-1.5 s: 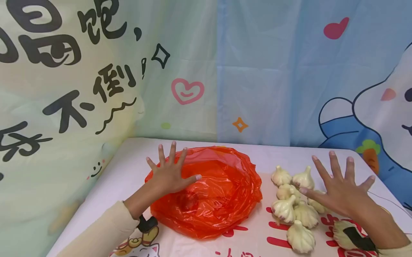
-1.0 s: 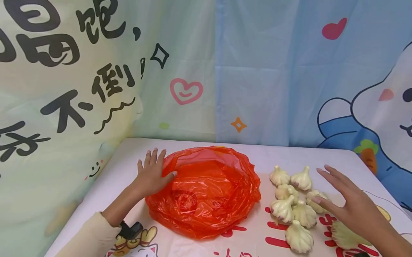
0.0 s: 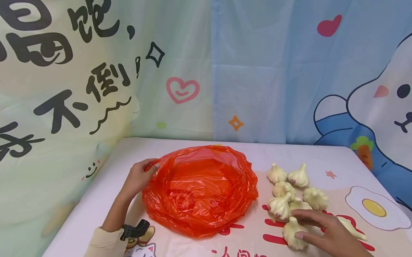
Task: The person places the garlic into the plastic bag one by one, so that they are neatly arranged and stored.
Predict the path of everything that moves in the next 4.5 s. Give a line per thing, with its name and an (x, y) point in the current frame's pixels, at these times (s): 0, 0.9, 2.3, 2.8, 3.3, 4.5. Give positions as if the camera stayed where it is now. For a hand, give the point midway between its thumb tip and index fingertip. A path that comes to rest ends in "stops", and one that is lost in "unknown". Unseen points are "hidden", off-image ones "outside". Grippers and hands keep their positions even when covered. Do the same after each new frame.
white garlic bulb: (295, 235) (293, 230) (241, 182) (227, 171) (213, 169) (197, 164)
right hand: (294, 221) (293, 214) (248, 169) (233, 159) (216, 157) (203, 154)

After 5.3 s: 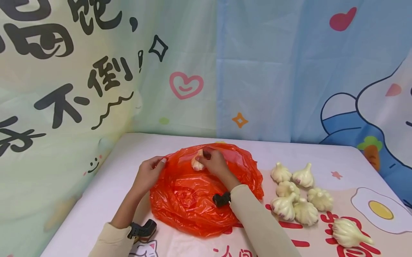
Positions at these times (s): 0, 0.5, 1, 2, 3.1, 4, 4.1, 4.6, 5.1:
right hand: (203, 154) (205, 151) (209, 151) (226, 162) (264, 194) (310, 205) (312, 203) (303, 199) (304, 201)

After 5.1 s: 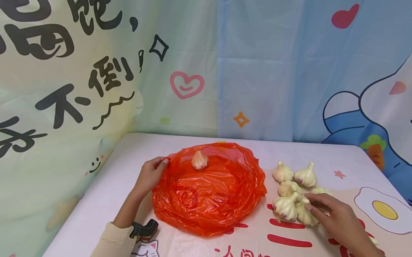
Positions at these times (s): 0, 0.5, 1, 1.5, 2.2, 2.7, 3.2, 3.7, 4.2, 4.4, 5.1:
white garlic bulb: (307, 213) (307, 214) (311, 213) (309, 204) (297, 193) (284, 186) (275, 179) (267, 172) (255, 167) (251, 165) (234, 164)
right hand: (306, 201) (307, 202) (314, 202) (315, 191) (306, 180) (292, 173) (284, 168) (275, 159) (264, 155) (260, 152) (241, 151)

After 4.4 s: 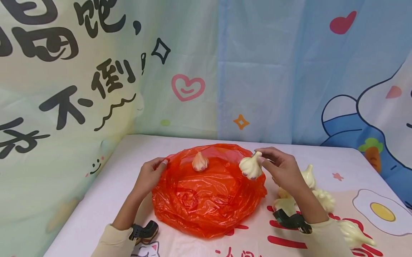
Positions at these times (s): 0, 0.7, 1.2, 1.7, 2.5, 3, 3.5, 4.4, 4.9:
white garlic bulb: (251, 166) (235, 165) (219, 168) (219, 163) stops
right hand: (261, 154) (241, 153) (224, 156) (224, 150) (228, 149) (227, 147) (226, 147) (229, 155) (237, 163)

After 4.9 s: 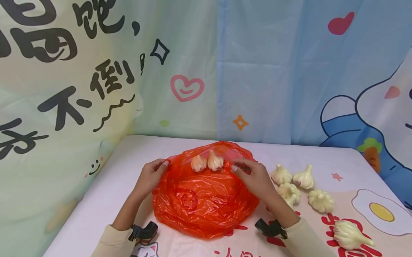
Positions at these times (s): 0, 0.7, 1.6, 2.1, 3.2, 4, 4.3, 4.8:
white garlic bulb: (285, 208) (285, 208) (285, 208) (285, 208) (282, 207) (273, 208) (273, 208) (271, 199)
right hand: (236, 164) (247, 174) (286, 188) (305, 192) (287, 191) (275, 196) (274, 196) (274, 186)

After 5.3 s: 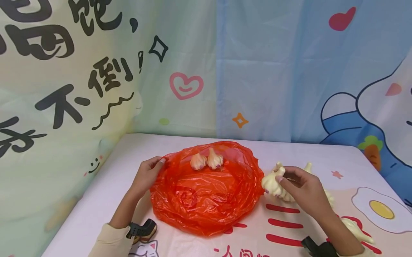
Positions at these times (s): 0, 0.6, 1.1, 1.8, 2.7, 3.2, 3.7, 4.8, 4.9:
white garlic bulb: (273, 183) (251, 172) (240, 171) (219, 166) (200, 173) (194, 173) (189, 177) stops
right hand: (280, 171) (259, 161) (246, 160) (224, 157) (205, 162) (199, 164) (195, 166) (198, 165) (199, 165)

